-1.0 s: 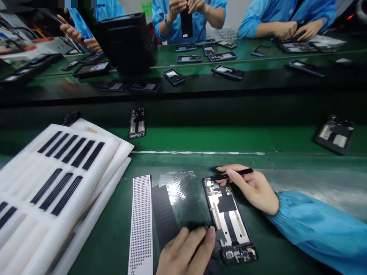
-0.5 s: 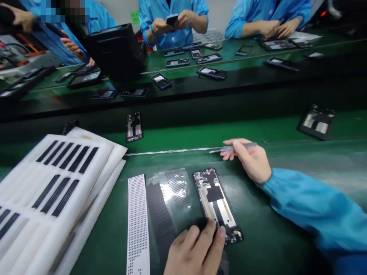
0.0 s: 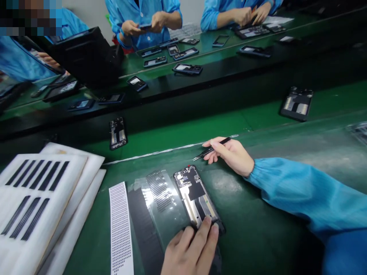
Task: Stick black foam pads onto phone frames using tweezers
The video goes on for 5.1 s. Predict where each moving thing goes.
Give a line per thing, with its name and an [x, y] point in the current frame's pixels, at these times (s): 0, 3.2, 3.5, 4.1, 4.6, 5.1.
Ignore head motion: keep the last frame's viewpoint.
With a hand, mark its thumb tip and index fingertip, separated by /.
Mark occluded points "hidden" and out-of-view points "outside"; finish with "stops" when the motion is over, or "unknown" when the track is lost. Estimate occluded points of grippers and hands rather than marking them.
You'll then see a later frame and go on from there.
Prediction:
black tweezers: [212, 149] hidden [136, 189] [118, 194] [88, 239] [93, 234]
open phone frame: [198, 200] hidden [169, 201] stops
white sheet of black foam dots: [120, 229] hidden [123, 243] [124, 253] stops
small black plastic part: hidden hidden [125, 236] [117, 223] [72, 263] [75, 259]

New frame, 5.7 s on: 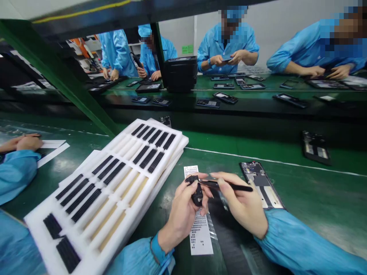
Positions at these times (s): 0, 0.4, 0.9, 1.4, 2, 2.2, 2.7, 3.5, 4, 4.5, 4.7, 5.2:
black tweezers: [227, 185] [238, 151] [241, 151] [244, 150] [257, 158] [257, 159] [263, 149] [222, 219] [215, 223] [213, 223] [212, 219] [213, 225]
white sheet of black foam dots: [198, 214] [198, 214] [198, 214] [198, 214] [198, 214] [198, 214] [198, 214] [200, 206] [201, 207] [201, 206] [200, 206] [198, 206]
small black plastic part: [196, 190] [206, 177] [211, 174] [215, 171] [230, 175] [230, 175] [209, 175] hidden hidden hidden hidden hidden
clear film with black dots: [232, 194] [232, 194] [232, 185] stops
left hand: [196, 180]/[203, 177] [203, 179]/[207, 169] [209, 180]/[222, 168] [215, 174]/[222, 168] [235, 173]/[244, 178] [236, 174]/[243, 177] [211, 182]/[210, 166] outside/[202, 239] outside/[194, 241] outside/[195, 240] outside/[193, 239] outside/[192, 239]
right hand: [227, 174]/[218, 171] [238, 142]/[236, 151] [236, 148]/[233, 157] [242, 145]/[236, 153] [253, 155]/[248, 162] [253, 156]/[248, 163] [258, 142]/[250, 154] [217, 218]/[212, 223] [210, 225]/[204, 229] [209, 227]/[199, 229] [206, 224]/[201, 231] [207, 229]/[202, 235]

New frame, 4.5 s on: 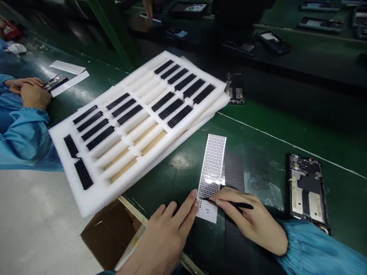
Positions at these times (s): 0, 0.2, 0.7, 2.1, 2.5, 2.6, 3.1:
black tweezers: [228, 202] [229, 199] [228, 205] [352, 158] [352, 167] outside outside
white sheet of black foam dots: [211, 177] [210, 176] [208, 176] [229, 151] stops
right hand: [221, 203]/[210, 202] [220, 200]/[211, 204] [220, 205]/[212, 208] [350, 148]/[316, 148] [339, 160]/[321, 159] [364, 161]/[343, 159] outside

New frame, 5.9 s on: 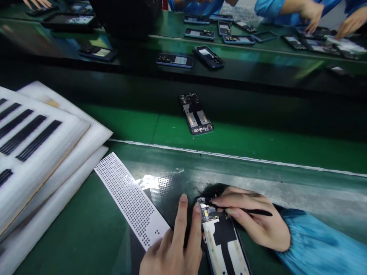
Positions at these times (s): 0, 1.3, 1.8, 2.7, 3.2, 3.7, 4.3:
black tweezers: [241, 209] hidden hidden hidden [152, 203] [137, 212] hidden
open phone frame: [222, 241] [260, 178] [251, 192] [219, 240] stops
open phone frame: [196, 113] [196, 113] [215, 117] [288, 155] stops
white sheet of black foam dots: [132, 202] hidden hidden [102, 274] outside outside outside
clear sheet of black foam strips: [136, 248] hidden hidden hidden [127, 262] [136, 253] [118, 233]
clear film with black dots: [167, 191] [167, 191] [167, 191] outside hidden hidden hidden
right hand: [229, 210]/[215, 203] [280, 179]/[280, 181] [200, 113]/[226, 107] [133, 235]/[132, 207] [135, 175]/[146, 198] [120, 210]/[126, 212] unknown

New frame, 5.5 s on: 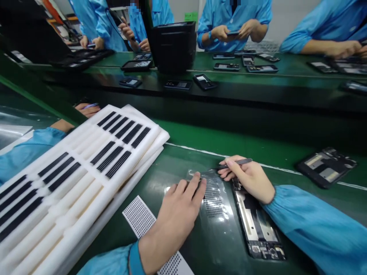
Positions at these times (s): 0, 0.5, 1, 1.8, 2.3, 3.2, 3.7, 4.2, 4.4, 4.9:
black tweezers: [232, 164] [233, 165] [263, 196] [289, 239] [246, 164] [196, 265] [194, 257] [217, 246] [278, 183] [267, 175]
white sheet of black foam dots: [154, 241] [154, 241] [154, 241] [154, 241] [154, 241] [169, 244] [172, 246] [168, 243] [161, 249] [165, 219]
small black plastic part: hidden hidden [206, 204] [212, 228] [134, 238] hidden hidden hidden outside [252, 250]
clear film with black dots: [213, 197] [215, 194] [207, 188] stops
left hand: [181, 200]/[202, 179] [191, 189]/[208, 173] [213, 203]/[221, 201] [215, 233]/[218, 203] [139, 244]/[144, 212] outside outside outside/[179, 273] outside/[172, 248] [235, 244]/[253, 228]
right hand: [224, 160]/[220, 166] [225, 160]/[221, 167] [254, 194]/[238, 196] [272, 229]/[246, 225] [240, 162]/[230, 171] [191, 267]/[179, 269] [186, 269]/[186, 274] [212, 245]/[204, 259] [271, 180]/[260, 188] [261, 168]/[251, 154]

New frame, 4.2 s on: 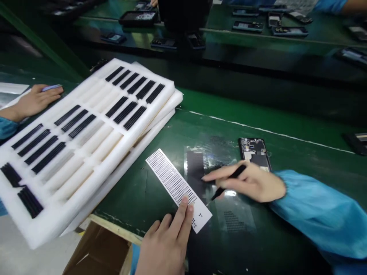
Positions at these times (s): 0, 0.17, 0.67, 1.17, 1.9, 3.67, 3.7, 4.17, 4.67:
black tweezers: [228, 182] [290, 135] [275, 136] [277, 141] [311, 121] [239, 133] [230, 129] [209, 140] [224, 146]
open phone frame: [255, 157] [255, 157] [255, 157] [262, 167] [263, 163] hidden hidden hidden hidden
white sheet of black foam dots: [178, 189] [176, 189] [179, 167] [179, 167] [179, 167] [180, 175] [179, 175] [175, 172] [175, 172]
small black plastic part: hidden [179, 207] [255, 189] [246, 189] hidden hidden hidden hidden [182, 165]
left hand: [169, 237]/[188, 209] [177, 214]/[186, 188] [240, 186]/[257, 175] [246, 190]/[258, 185] [251, 191]/[276, 188] [160, 188]/[176, 167] [160, 188]/[176, 167] [168, 175]/[188, 159] [195, 162]/[204, 157]
right hand: [224, 181]/[216, 192] [284, 133]/[270, 143] [272, 128]/[261, 120] [267, 138]/[258, 127] [319, 108]/[294, 117] [250, 108]/[233, 134] [242, 106]/[224, 133] [205, 136]/[200, 147] [229, 143]/[212, 141]

